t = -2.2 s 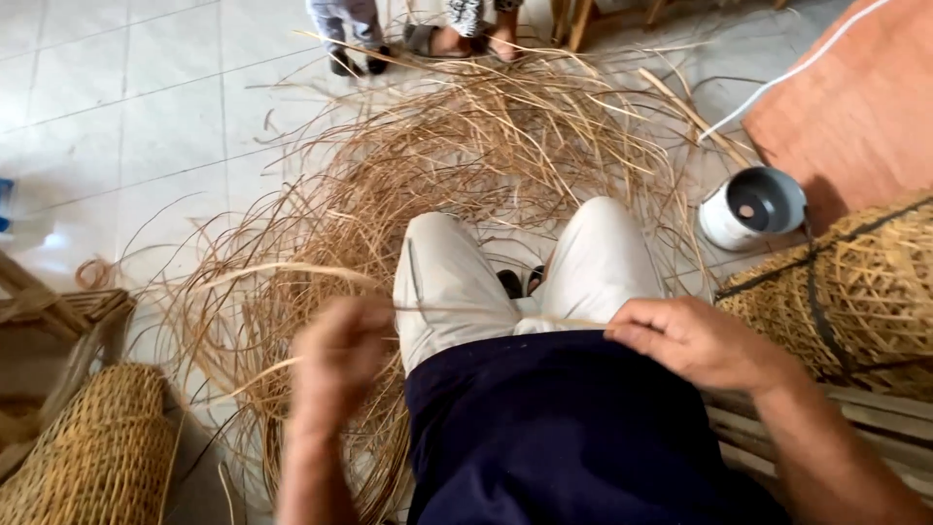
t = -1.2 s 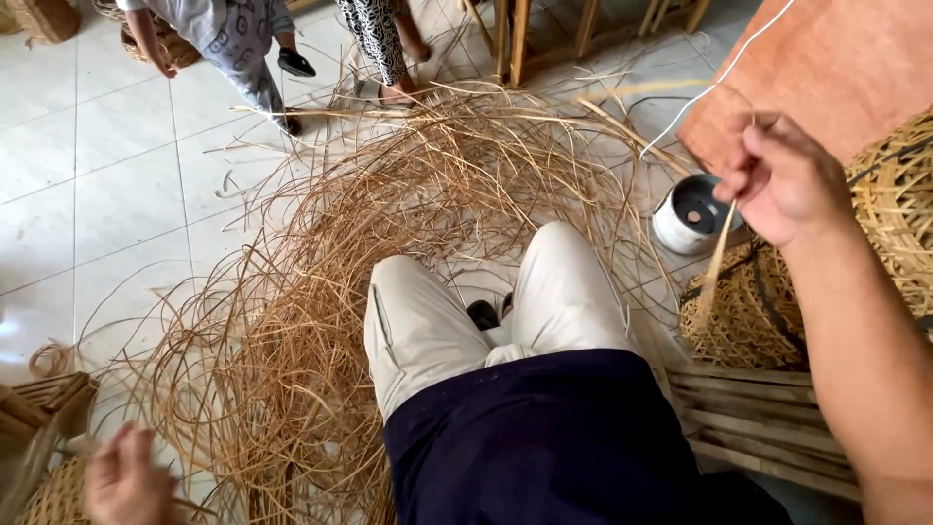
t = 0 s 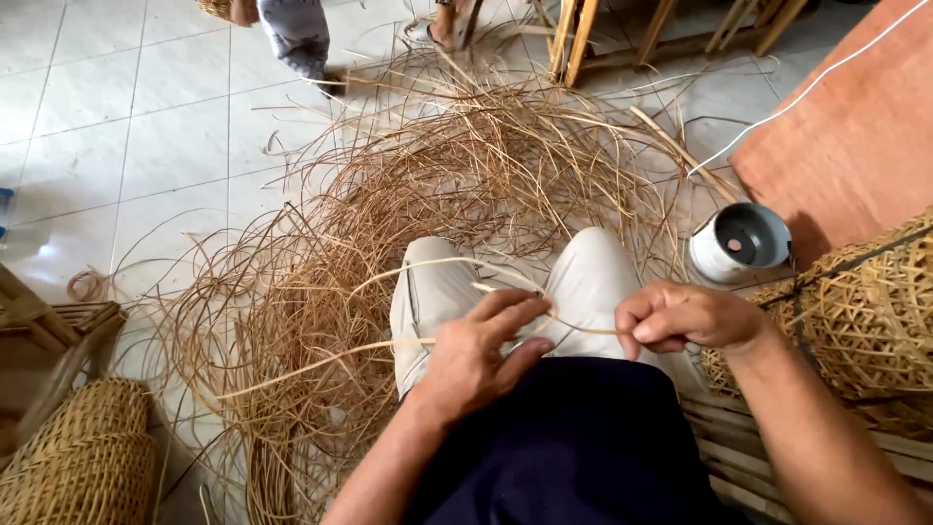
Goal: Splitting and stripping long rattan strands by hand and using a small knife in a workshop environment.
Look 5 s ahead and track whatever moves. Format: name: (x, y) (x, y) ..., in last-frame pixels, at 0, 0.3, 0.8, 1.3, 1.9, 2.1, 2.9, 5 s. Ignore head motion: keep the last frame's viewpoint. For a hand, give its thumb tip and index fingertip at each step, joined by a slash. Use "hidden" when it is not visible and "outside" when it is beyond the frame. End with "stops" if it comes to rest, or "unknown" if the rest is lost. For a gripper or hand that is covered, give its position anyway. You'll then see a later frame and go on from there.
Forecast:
long pale rattan strand: (532, 289) (548, 278) (530, 271) (485, 278) (521, 305) (543, 318) (522, 354) (427, 350)
left hand: (547, 344)/(544, 309) (571, 342)/(573, 336) (561, 328)/(558, 328) (507, 338)/(511, 324) (533, 363)/(537, 355) (546, 372)/(552, 368) (474, 356)/(476, 349) (451, 388)/(455, 383)
right hand: (647, 334)/(634, 358) (615, 306)/(593, 318) (585, 323)/(553, 310) (849, 110)/(819, 98) (670, 321)/(668, 311) (616, 324)/(606, 284) (578, 369)/(572, 368) unknown

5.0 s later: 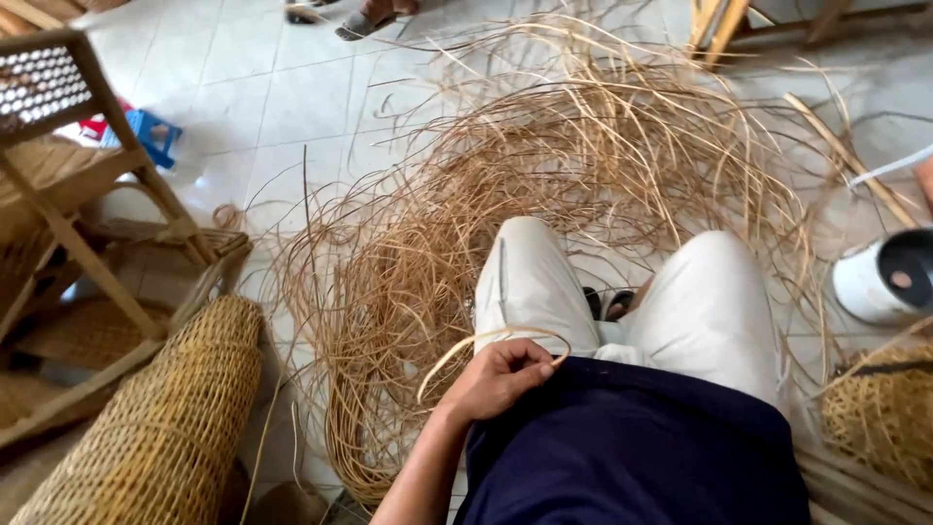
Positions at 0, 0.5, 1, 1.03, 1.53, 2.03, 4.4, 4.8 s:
long pale rattan strand: (532, 331) (547, 284) (564, 270) (567, 273) (580, 323) (612, 335) (654, 291) (586, 291)
small narrow-bladed knife: hidden hidden hidden hidden (648, 362) (642, 338) hidden hidden
left hand: (551, 374)/(554, 371) (557, 344)/(562, 341) (586, 319)/(583, 326) (589, 321)/(586, 328) (611, 332)/(608, 339) (633, 343)/(630, 343) (618, 401)/(608, 400) (564, 371)/(561, 375)

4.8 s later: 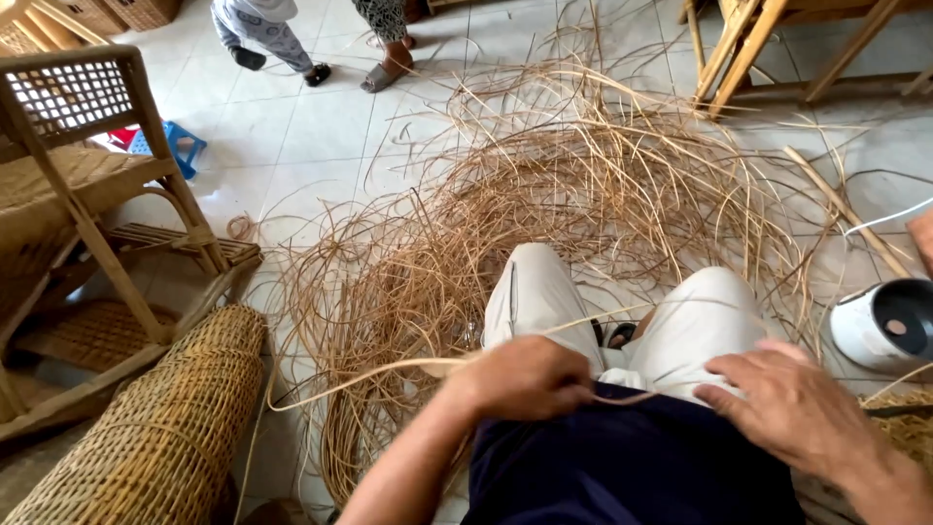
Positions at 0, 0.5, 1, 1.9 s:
long pale rattan strand: (598, 315) (411, 276) (607, 372) (619, 398)
left hand: (576, 393)/(572, 397) (407, 291)/(411, 297) (602, 383)/(593, 377) (611, 407)/(610, 405)
right hand: (712, 388)/(714, 373) (878, 425)/(877, 403) (637, 405)/(618, 374) (632, 406)/(638, 386)

